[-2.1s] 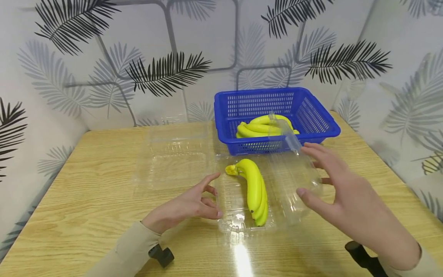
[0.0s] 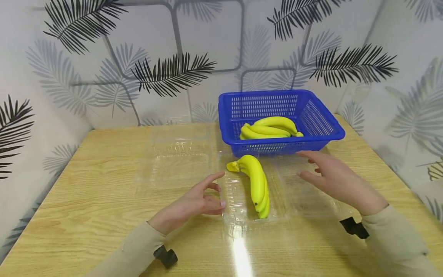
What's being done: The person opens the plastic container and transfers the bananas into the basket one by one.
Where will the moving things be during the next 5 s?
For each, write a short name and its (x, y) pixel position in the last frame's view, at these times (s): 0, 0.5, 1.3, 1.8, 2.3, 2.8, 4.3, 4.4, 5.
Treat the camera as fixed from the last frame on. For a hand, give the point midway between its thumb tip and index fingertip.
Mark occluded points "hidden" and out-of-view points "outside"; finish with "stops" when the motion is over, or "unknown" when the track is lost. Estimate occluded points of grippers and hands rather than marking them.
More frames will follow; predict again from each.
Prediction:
yellow banana bunch: (258, 181) (258, 181) (260, 177) (261, 174) (266, 167) (273, 153) (279, 105) (279, 106) (272, 117)
right hand: (291, 161) (251, 163) (251, 168) (253, 164) (258, 157) (265, 145) (269, 103) (270, 105) (266, 114)

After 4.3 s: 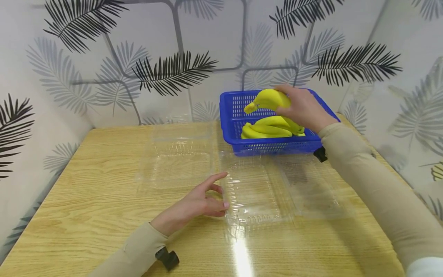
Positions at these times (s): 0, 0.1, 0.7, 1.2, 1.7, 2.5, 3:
yellow banana bunch: (282, 104) (281, 106) (274, 116) (275, 117) (276, 123) stops
right hand: (271, 102) (271, 104) (268, 113) (268, 111) (271, 122) (271, 123) (264, 129)

